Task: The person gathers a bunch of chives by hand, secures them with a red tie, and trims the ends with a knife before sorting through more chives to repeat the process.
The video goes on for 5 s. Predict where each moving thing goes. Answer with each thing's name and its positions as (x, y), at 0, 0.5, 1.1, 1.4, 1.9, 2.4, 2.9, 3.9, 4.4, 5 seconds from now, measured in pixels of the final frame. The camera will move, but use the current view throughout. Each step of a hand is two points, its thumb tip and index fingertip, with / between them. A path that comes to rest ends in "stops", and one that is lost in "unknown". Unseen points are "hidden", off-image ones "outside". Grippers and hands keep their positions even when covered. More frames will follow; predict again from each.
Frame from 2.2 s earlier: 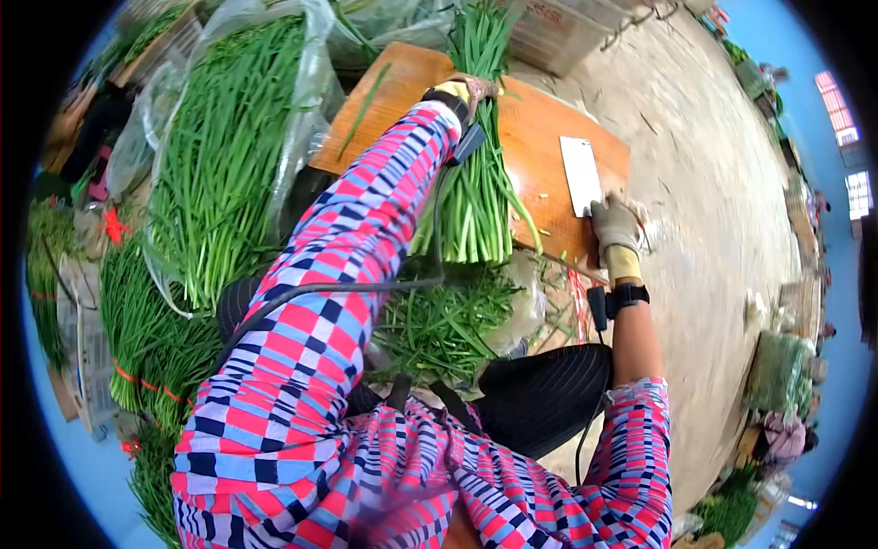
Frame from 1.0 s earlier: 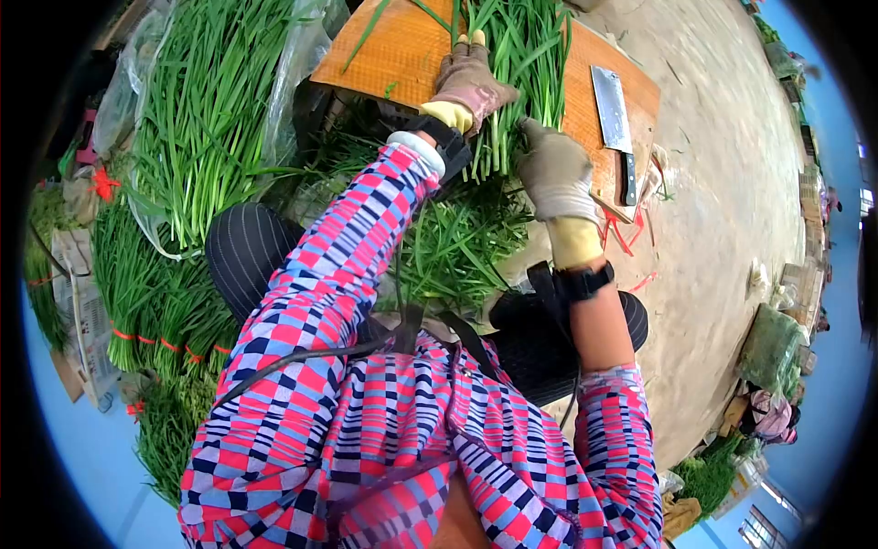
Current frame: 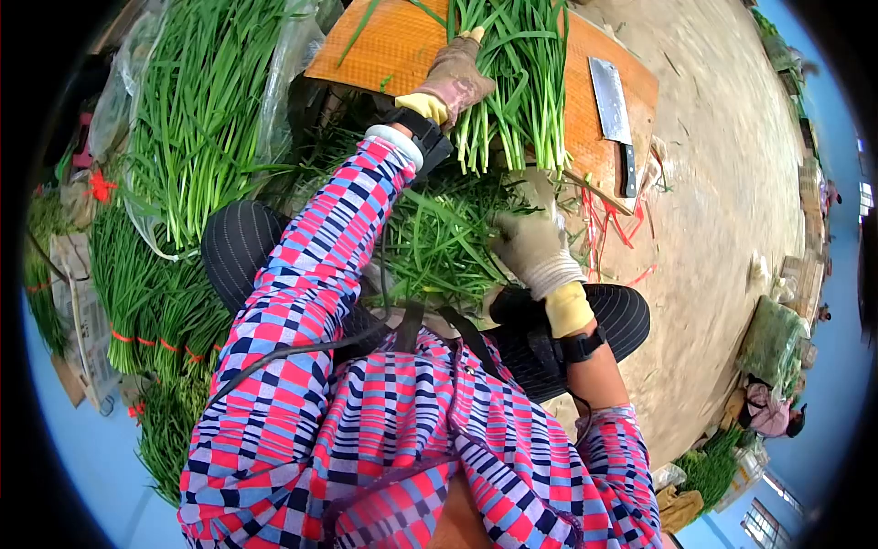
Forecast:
left hand: (493, 79)/(475, 30) (499, 84)/(486, 45) (497, 81)/(483, 39) (486, 74)/(478, 33) unknown
right hand: (502, 231)/(497, 220) (501, 143)/(500, 144) (472, 305)/(468, 293) (529, 146)/(528, 131) (498, 224)/(503, 216) (506, 204)/(525, 196) (511, 157)/(525, 154) (539, 135)/(545, 131) (517, 180)/(510, 180) (571, 107)/(606, 97)

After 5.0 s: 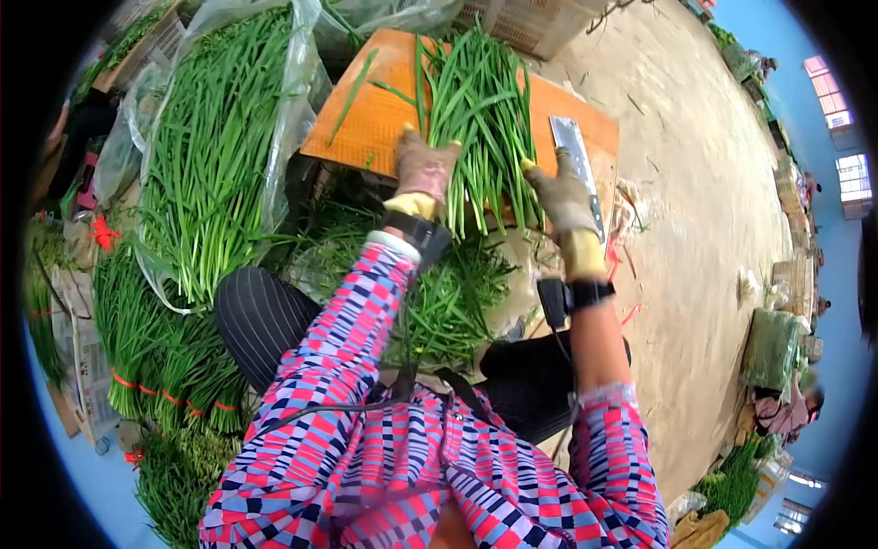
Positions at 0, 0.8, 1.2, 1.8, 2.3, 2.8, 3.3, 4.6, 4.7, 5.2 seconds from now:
small bunch of chives: (483, 117) (537, 115) (544, 113) stops
large bunch of chives: hidden hidden (222, 161) (202, 155) (198, 184) (206, 158) (231, 173) (438, 69) (438, 69) (415, 116)
left hand: (455, 146)/(408, 132) (159, 177)/(140, 174) (246, 261)/(185, 215) (176, 215)/(160, 188) (170, 214)/(171, 185) (198, 188)/(206, 157) (167, 218)/(166, 200) (412, 132)/(426, 120) (408, 131)/(418, 124) (383, 97)/(359, 86)
right hand: (533, 170)/(565, 154) (514, 160)/(565, 142) (282, 207)/(289, 184) (243, 187)/(246, 181) (235, 250)/(246, 226) (249, 147)/(229, 166) (288, 154)/(278, 170) (440, 126)/(446, 119) (429, 134)/(444, 125) (440, 99)/(478, 105)

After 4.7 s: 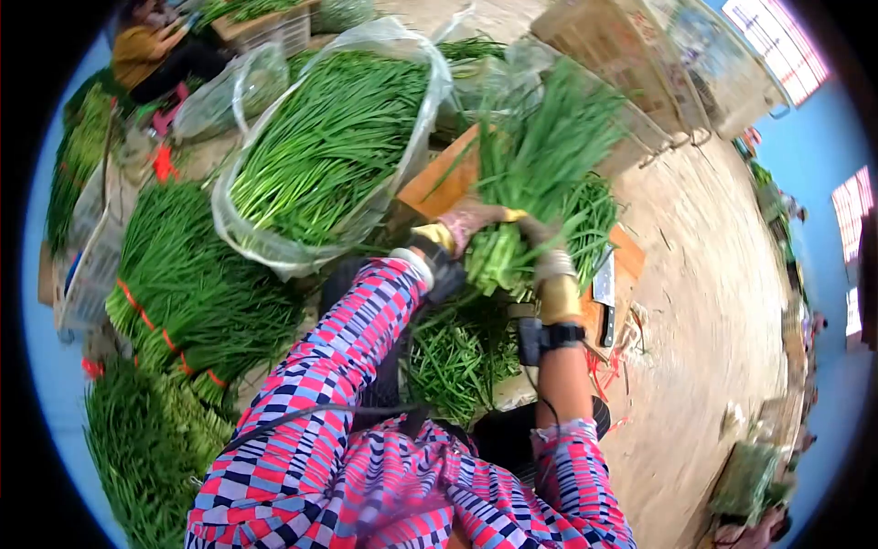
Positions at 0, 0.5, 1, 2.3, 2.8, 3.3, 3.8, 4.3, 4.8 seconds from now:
large bunch of chives: (535, 176) (501, 203) (517, 179) (517, 166) (405, 130) (392, 140) (389, 129) (394, 128) (387, 148)
left hand: (505, 212)/(509, 210) (484, 180)/(464, 163) (530, 155)/(538, 155) (566, 97)/(563, 64) (310, 53)/(317, 41) (267, 75)/(292, 56) (282, 76)/(291, 69) (311, 94)/(293, 81) (322, 93)/(304, 72)
right hand: (516, 219)/(523, 217) (527, 197)/(547, 210) (547, 163)/(530, 161) (521, 144)/(540, 113) (533, 297)/(600, 238) (642, 332)/(633, 311) (515, 250)/(570, 203) (548, 280)/(555, 244) (523, 282)/(518, 280)

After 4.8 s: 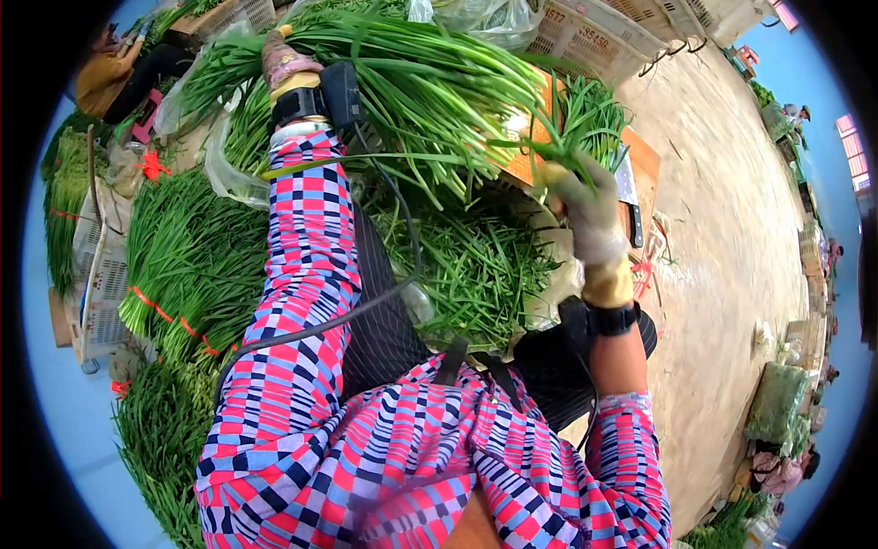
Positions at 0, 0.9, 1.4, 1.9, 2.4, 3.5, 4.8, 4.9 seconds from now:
large bunch of chives: (384, 82) (378, 72) (378, 73) (386, 73) (390, 65) (382, 73) stops
left hand: (307, 45)/(285, 30) (271, 46)/(263, 37) (263, 50)/(259, 40) (257, 42)/(257, 32) (261, 39)/(263, 28) (255, 40)/(256, 29) stops
right hand: (548, 171)/(542, 171) (579, 141)/(573, 136) (574, 131)/(560, 134) (475, 116)/(473, 134) (473, 106)/(465, 105) (515, 115)/(515, 106) (501, 139)/(490, 133) (483, 120)/(475, 114)

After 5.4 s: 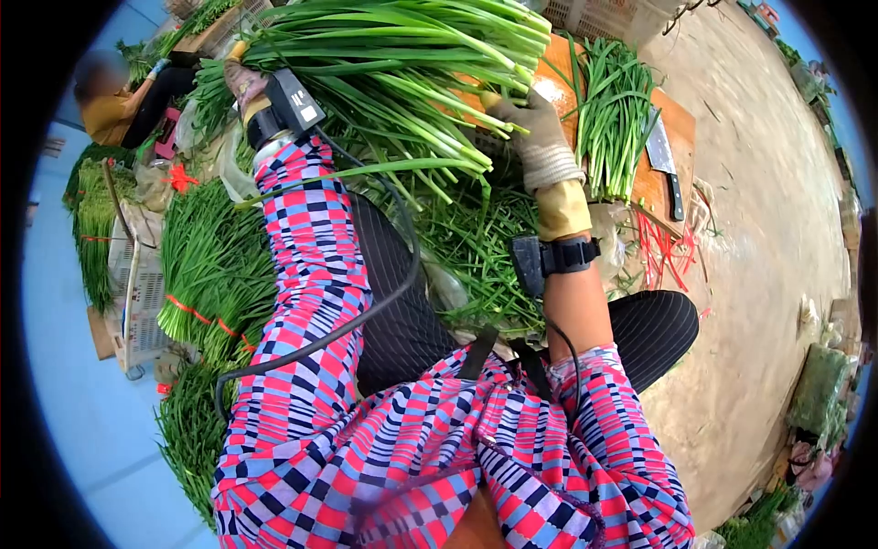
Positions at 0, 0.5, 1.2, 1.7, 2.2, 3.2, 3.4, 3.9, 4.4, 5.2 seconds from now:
large bunch of chives: (377, 66) (362, 57) (356, 70) hidden hidden hidden hidden hidden hidden (327, 68)
left hand: (231, 57)/(242, 45) (204, 64)/(227, 17) (201, 67)/(227, 21) unknown
right hand: (487, 101)/(497, 89) (578, 175)/(559, 155) (532, 77)/(525, 62) (550, 213)/(550, 191) (480, 86)/(477, 62) (476, 107)/(483, 96) (540, 109)/(536, 91) (507, 81)/(496, 77) (500, 86)/(503, 75) (557, 97)/(565, 63)

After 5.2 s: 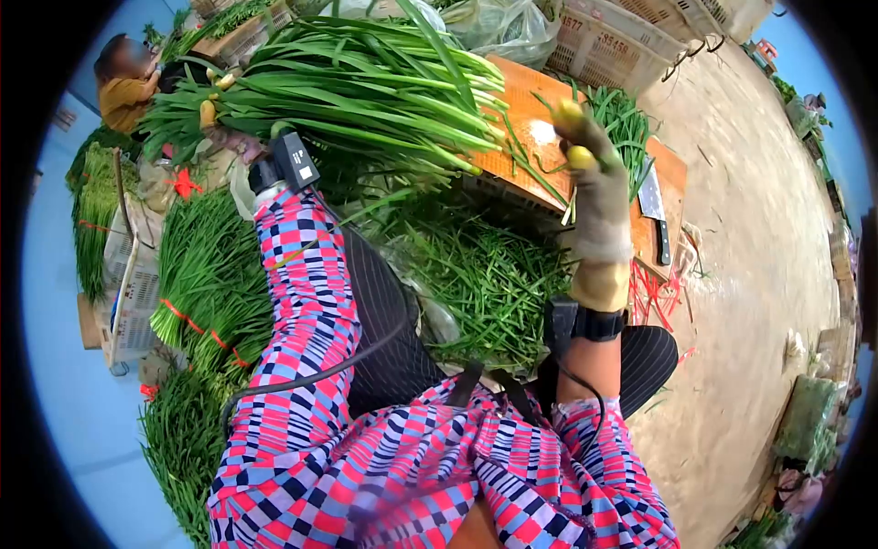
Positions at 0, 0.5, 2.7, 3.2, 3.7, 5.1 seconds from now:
large bunch of chives: (343, 99) (349, 103) hidden hidden hidden (485, 28)
left hand: (201, 116)/(213, 79) (211, 100)/(219, 60) unknown
right hand: (555, 152)/(565, 119) (565, 184)/(542, 165) unknown

